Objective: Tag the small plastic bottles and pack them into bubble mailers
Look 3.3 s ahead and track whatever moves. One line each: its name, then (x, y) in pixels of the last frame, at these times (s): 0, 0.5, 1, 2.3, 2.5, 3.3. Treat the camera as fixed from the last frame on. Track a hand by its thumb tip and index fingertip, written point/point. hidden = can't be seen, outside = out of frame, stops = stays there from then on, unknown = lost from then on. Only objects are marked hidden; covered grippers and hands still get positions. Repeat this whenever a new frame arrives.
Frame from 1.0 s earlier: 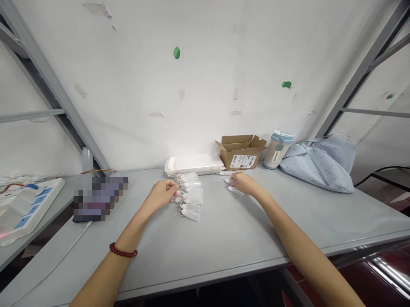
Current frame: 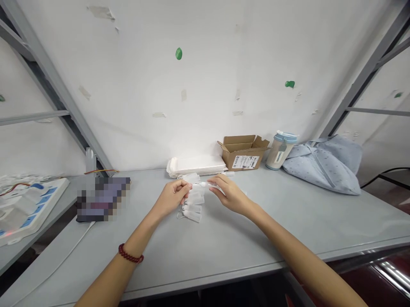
left hand: (193, 184)/(190, 192) (196, 188)/(191, 199) (192, 185)/(193, 191) (196, 187)/(192, 197) (197, 189)/(193, 198) (198, 190)/(194, 201)
right hand: (212, 188)/(206, 183) (214, 186)/(207, 181) (212, 190)/(205, 185) (210, 193)/(203, 188) (210, 194)/(203, 189) (212, 194)/(201, 191)

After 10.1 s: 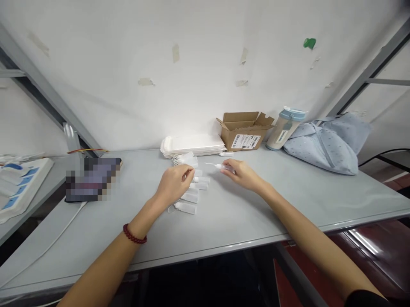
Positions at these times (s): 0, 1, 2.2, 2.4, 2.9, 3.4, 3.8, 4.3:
small translucent plastic bottle: (225, 168) (215, 172) (215, 175) (215, 176) (213, 180) (212, 181) (212, 175) (187, 157)
left hand: (193, 172)/(195, 177) (199, 175)/(200, 174) (201, 178)/(204, 181) (201, 179)/(203, 183) (202, 183)/(202, 189) (202, 183)/(203, 189) (205, 178)/(205, 177) (184, 164)/(184, 169)
right hand: (222, 171)/(222, 169) (216, 177)/(215, 171) (216, 178)/(213, 174) (215, 179)/(211, 175) (215, 182)/(209, 180) (216, 181)/(208, 180) (215, 177)/(208, 172) (230, 161)/(232, 149)

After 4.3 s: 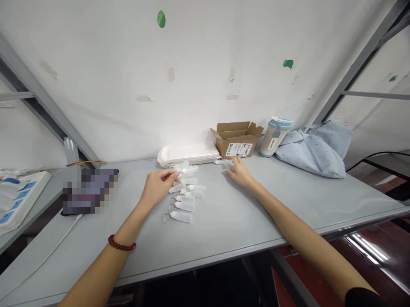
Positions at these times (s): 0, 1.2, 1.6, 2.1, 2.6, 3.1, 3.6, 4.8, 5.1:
small translucent plastic bottle: (224, 162) (214, 168) (206, 174) (206, 174) (204, 177) (203, 176) (203, 175) (203, 176) (205, 178)
right hand: (224, 169)/(226, 157) (222, 167)/(218, 165) (215, 172)/(210, 170) (216, 172)/(210, 172) (214, 174)/(208, 174) (215, 175)/(209, 174) (214, 175)/(208, 174) (214, 176)/(210, 176) (216, 176)/(212, 179)

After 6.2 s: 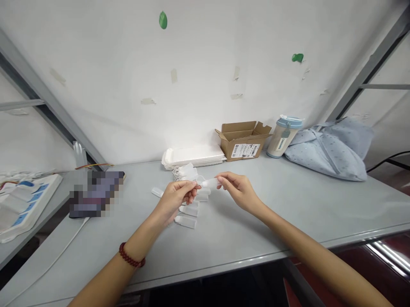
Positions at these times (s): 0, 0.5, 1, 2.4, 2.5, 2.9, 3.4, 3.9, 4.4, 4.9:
small translucent plastic bottle: (211, 183) (207, 187) (192, 184) (195, 185) (195, 185) hidden hidden hidden hidden hidden
white bubble mailer: (193, 153) (193, 153) (193, 153) (194, 150) (194, 149) (204, 166) (214, 176) (229, 189) (232, 189) (236, 187)
left hand: (198, 182)/(201, 191) (198, 186)/(198, 194) (181, 182)/(177, 192) (171, 149)/(173, 149) (169, 148)/(171, 148) (185, 183)/(189, 182) (179, 174)/(180, 165) (201, 189)/(202, 189) (203, 188)/(194, 197) (162, 195)/(166, 190)
right hand: (220, 178)/(215, 183) (215, 183)/(212, 188) (213, 187)/(209, 181) (215, 186)/(210, 186) (217, 183)/(212, 180) (221, 180)/(213, 166) (227, 182)/(206, 171) (212, 207)/(204, 174) (212, 203)/(205, 174) (217, 188)/(213, 172)

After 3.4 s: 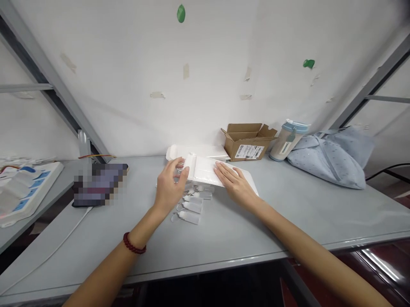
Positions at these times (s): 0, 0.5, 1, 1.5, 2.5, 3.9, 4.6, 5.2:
small translucent plastic bottle: (192, 166) (192, 166) (192, 166) (192, 166) (192, 166) (190, 167) (209, 182) hidden
white bubble mailer: (220, 174) (235, 188) (238, 188) (242, 186) (243, 189) (244, 189) (245, 190) (244, 186)
small translucent plastic bottle: (163, 187) (163, 187) (163, 187) (164, 188) (203, 183) hidden hidden hidden
left hand: (187, 169)/(187, 161) (209, 186)/(208, 186) (210, 185)/(200, 193) (167, 190)/(171, 185) (204, 185)/(207, 185) (185, 174)/(184, 179) (204, 187)/(206, 188) (189, 179)/(190, 178)
right hand: (232, 181)/(213, 169) (216, 205)/(211, 171) (217, 201)/(213, 171) (222, 186)/(219, 170) (220, 192)/(217, 172) (222, 187)/(222, 166) (219, 195)/(215, 172) (223, 188)/(224, 166)

